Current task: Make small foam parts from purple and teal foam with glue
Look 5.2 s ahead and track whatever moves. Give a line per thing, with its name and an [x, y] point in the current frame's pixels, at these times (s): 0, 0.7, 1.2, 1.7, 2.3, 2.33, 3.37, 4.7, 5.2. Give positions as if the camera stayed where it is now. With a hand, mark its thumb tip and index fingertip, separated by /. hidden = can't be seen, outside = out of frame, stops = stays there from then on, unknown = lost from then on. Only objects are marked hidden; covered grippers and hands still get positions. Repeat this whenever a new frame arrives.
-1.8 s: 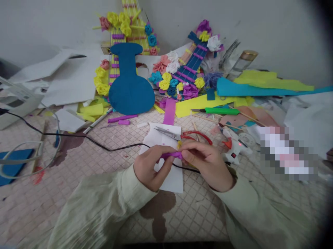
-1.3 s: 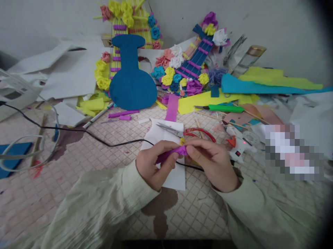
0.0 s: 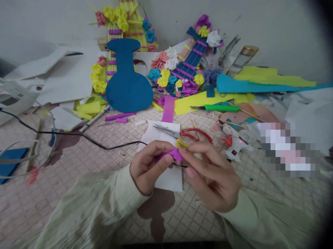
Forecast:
rolled purple foam piece: [170, 156] [175, 160] [174, 159] [173, 152] [172, 156] [171, 156] [162, 145] [132, 133] [126, 141]
scissors with red and yellow handles: [181, 136] [181, 136] [181, 136] [181, 136] [181, 136] [181, 136] [180, 137] [192, 145] [183, 151]
left hand: [173, 158]/[179, 155] [170, 162]/[177, 155] [171, 161]/[178, 155] [175, 153]/[175, 152] [179, 161]/[175, 142] [179, 163]/[175, 143] [170, 149]/[169, 143] [139, 139]/[127, 122] [138, 142]/[125, 130]
right hand: [191, 170]/[181, 151] [194, 170]/[184, 156] [191, 171]/[179, 160] [184, 164]/[175, 147] [183, 150]/[176, 143] [183, 150]/[176, 143] [190, 139]/[190, 136] [181, 164]/[192, 131] [172, 184]/[185, 138]

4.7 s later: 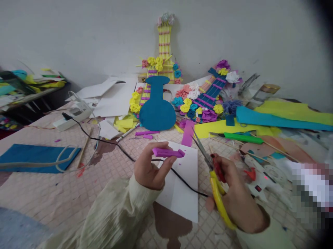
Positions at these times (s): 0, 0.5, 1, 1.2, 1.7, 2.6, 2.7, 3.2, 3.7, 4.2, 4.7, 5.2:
rolled purple foam piece: [169, 153] [166, 159] [170, 160] [172, 161] [174, 164] [173, 164] [173, 164] [174, 164] [177, 170] [178, 171] [181, 177] [180, 177]
scissors with red and yellow handles: [213, 171] [204, 175] [201, 175] [201, 176] [201, 177] [201, 177] [201, 177] [207, 180] [203, 180] stops
left hand: [173, 158]/[167, 144] [172, 160]/[170, 152] [176, 161]/[175, 154] [177, 161]/[178, 155] [178, 163]/[180, 158] [177, 161]/[178, 156] [177, 162]/[179, 156] [178, 162]/[180, 156] [181, 165]/[184, 163] [181, 166]/[183, 162] [183, 170]/[185, 167] [181, 171]/[185, 167]
right hand: [201, 188]/[213, 158] [192, 206]/[206, 163] [192, 205]/[203, 167] [195, 201]/[202, 167] [200, 202]/[200, 170] [205, 193]/[204, 175] [206, 193]/[203, 176] [202, 204]/[204, 168] [198, 204]/[203, 175] [202, 199]/[204, 176] [201, 201]/[203, 172] [208, 196]/[205, 178]

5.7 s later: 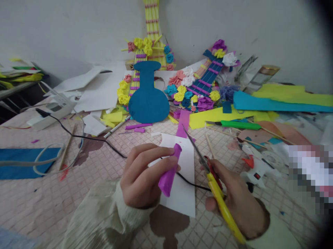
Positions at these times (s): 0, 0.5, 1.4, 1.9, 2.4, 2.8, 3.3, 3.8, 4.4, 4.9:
rolled purple foam piece: [170, 172] [170, 172] [161, 146] [174, 148] [177, 151] [192, 168] [194, 172] [188, 178] [186, 174] [186, 173]
scissors with red and yellow handles: [208, 172] [202, 174] [209, 157] [201, 152] [191, 158] [195, 159] stops
left hand: [173, 164]/[175, 162] [173, 164]/[177, 161] [164, 150]/[162, 139] [180, 154]/[167, 158] [182, 156]/[179, 149] [198, 172]/[197, 165] [201, 179]/[201, 170] [194, 183]/[201, 172] [194, 177]/[196, 167] [193, 176]/[196, 167]
right hand: [200, 191]/[201, 171] [199, 194]/[200, 173] [204, 170]/[210, 163] [204, 162]/[209, 152] [200, 169]/[197, 155] [213, 176]/[200, 159] [209, 178]/[198, 165] [206, 173]/[202, 169] [205, 170]/[203, 171] [206, 168]/[203, 170]

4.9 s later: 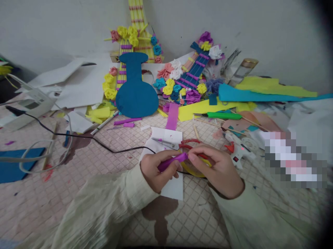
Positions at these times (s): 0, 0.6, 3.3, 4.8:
rolled purple foam piece: [173, 162] [179, 160] [158, 151] [156, 147]
scissors with red and yellow handles: [180, 148] [180, 148] hidden [188, 150]
left hand: [179, 163]/[183, 155] [182, 161]/[183, 156] [162, 143]/[168, 142] [161, 143]/[163, 155]

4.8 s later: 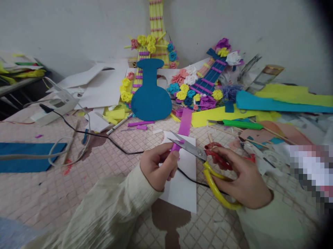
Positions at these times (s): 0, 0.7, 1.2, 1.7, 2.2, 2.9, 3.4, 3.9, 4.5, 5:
rolled purple foam piece: [174, 153] [175, 150] [167, 155] [169, 156] [170, 156] [170, 156] [170, 155] [168, 154] [170, 159] [169, 158]
scissors with red and yellow handles: [204, 158] [216, 159] [211, 162] stops
left hand: [180, 150]/[181, 162] [179, 149]/[185, 147] [176, 150]/[184, 149] [179, 152]/[183, 161] [179, 154]/[181, 164] [178, 152]/[177, 166] [177, 152]/[184, 149] [175, 151]/[182, 149] [178, 157]/[178, 173] [178, 156]/[175, 173]
right hand: [208, 172]/[211, 151] [209, 170]/[217, 150] [207, 173]/[214, 155] [208, 174]/[213, 158] [208, 174]/[214, 159] [208, 175]/[216, 160] [210, 173]/[218, 162] stops

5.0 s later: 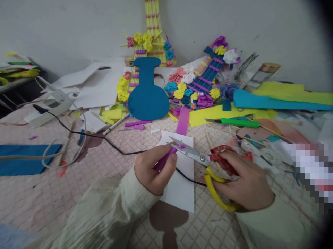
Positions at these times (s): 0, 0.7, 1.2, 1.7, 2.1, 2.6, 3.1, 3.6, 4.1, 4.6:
rolled purple foam piece: [165, 158] [171, 148] [173, 158] [174, 162] [172, 163] [169, 158] [170, 150] [163, 159] [168, 160] [169, 162]
scissors with red and yellow handles: [207, 162] [213, 157] [210, 159] [208, 159] [207, 159] [215, 157] [210, 160] [209, 164] stops
left hand: [174, 156]/[171, 173] [170, 147]/[179, 146] [180, 150]/[178, 140] [182, 151]/[181, 147] [179, 151]/[179, 149] [174, 148]/[181, 144] [168, 148]/[179, 153] [169, 146]/[164, 169] [174, 153]/[171, 168] [175, 156]/[172, 168]
right hand: [205, 173]/[216, 159] [206, 169]/[215, 152] [205, 170]/[216, 152] [205, 169]/[216, 156] [205, 169]/[216, 159] [208, 166]/[217, 156] [206, 171]/[216, 156] [207, 174]/[214, 160] [206, 176]/[214, 159] [206, 171]/[215, 161]

